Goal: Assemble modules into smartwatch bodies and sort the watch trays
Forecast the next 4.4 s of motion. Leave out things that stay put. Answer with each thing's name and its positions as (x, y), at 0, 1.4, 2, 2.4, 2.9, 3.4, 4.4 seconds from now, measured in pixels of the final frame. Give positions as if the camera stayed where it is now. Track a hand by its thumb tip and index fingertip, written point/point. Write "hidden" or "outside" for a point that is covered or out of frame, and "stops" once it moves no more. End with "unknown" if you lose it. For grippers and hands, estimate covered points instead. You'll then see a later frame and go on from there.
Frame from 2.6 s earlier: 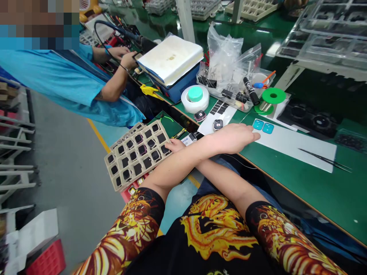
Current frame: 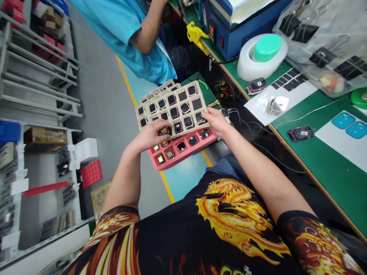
left hand: (169, 136)/(173, 128) (164, 140)/(167, 132) (166, 139)/(168, 131) (166, 137)/(167, 128) (162, 136)/(163, 131) (150, 125)/(150, 123) (154, 135)/(158, 133)

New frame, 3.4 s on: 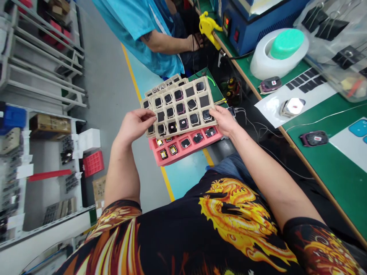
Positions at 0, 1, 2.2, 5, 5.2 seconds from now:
silver smartwatch body with sticker: (293, 107) (293, 107) (293, 107) (230, 99) (210, 112)
left hand: (156, 120)/(156, 118) (159, 130)/(163, 129) (206, 122)/(207, 118) (229, 105)/(244, 99) (209, 117)/(218, 110)
right hand: (207, 110)/(207, 112) (207, 110)/(206, 111) (210, 106)/(207, 111) (208, 103)/(205, 109) (211, 104)/(208, 109)

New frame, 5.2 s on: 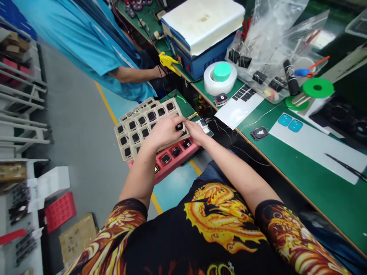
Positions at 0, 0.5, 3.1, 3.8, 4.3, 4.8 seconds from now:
silver smartwatch body with sticker: (179, 126) (173, 119) stops
dark purple smartwatch body with sticker: (259, 134) (259, 134) (177, 136) (138, 149) stops
left hand: (180, 130)/(187, 124) (176, 124)/(178, 115) (178, 141)/(184, 134) (139, 154)/(141, 145) (138, 154)/(141, 153) (130, 147)/(132, 147)

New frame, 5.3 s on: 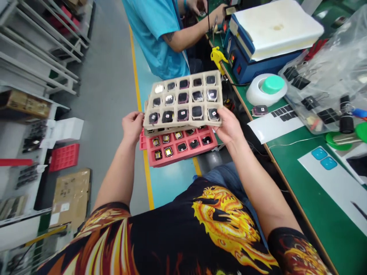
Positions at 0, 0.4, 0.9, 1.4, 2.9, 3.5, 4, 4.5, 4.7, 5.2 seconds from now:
beige compartment tray of watches: (183, 98) (181, 40) (183, 70) (192, 128) (200, 156) stops
beige compartment tray of watches: (149, 128) (171, 112) (171, 107) (170, 102) (172, 112) stops
black smartwatch body with sticker: (167, 117) (148, 69) (157, 100) (180, 151) (193, 175) stops
silver smartwatch body with sticker: (212, 95) (235, 42) (230, 69) (220, 122) (224, 150) stops
dark purple smartwatch body with sticker: (154, 118) (121, 67) (134, 99) (165, 154) (181, 177) stops
silver smartwatch body with black screen: (197, 96) (209, 40) (206, 68) (206, 125) (212, 153) stops
silver smartwatch body with black screen: (210, 79) (237, 14) (229, 42) (216, 106) (219, 136) stops
smartwatch body with black screen: (197, 82) (212, 13) (207, 43) (203, 108) (208, 139) stops
left hand: (144, 116)/(145, 117) (163, 121)/(163, 118) unknown
right hand: (214, 105)/(210, 105) (242, 61)/(228, 63) (237, 86)/(226, 86) (227, 136)/(222, 131) (230, 162)/(226, 157) stops

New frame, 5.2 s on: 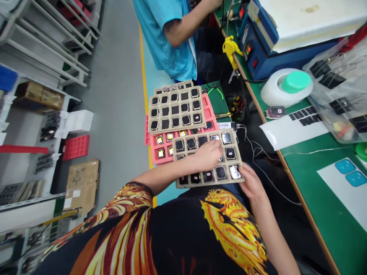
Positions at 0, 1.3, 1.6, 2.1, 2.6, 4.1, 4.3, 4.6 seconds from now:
silver smartwatch body with black screen: (227, 138) (227, 138) (229, 139) (191, 95) (185, 97) stops
left hand: (217, 158)/(219, 154) (224, 141)/(223, 136) (225, 140)/(226, 137) (196, 103)/(193, 95) (215, 125)/(214, 121) (225, 143)/(228, 139) (229, 142)/(230, 139) (261, 128)/(274, 126)

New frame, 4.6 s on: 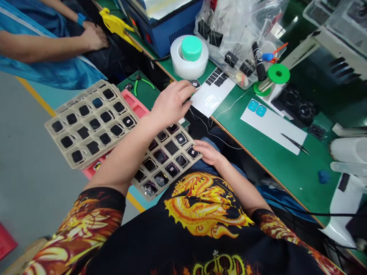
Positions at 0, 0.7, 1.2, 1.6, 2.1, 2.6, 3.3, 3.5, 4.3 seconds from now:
pink smartwatch body with sticker: (194, 85) (180, 96) (172, 147) stops
smartwatch body with black screen: (161, 134) (161, 134) (161, 134) (164, 134) (162, 134) (115, 128) stops
left hand: (188, 102)/(197, 95) (182, 104)/(192, 95) (171, 151)/(172, 143) (162, 137)/(163, 131) (158, 136)/(164, 129) (116, 132)/(117, 129) (144, 144)/(145, 138) (152, 146)/(153, 139) (149, 145)/(156, 138)

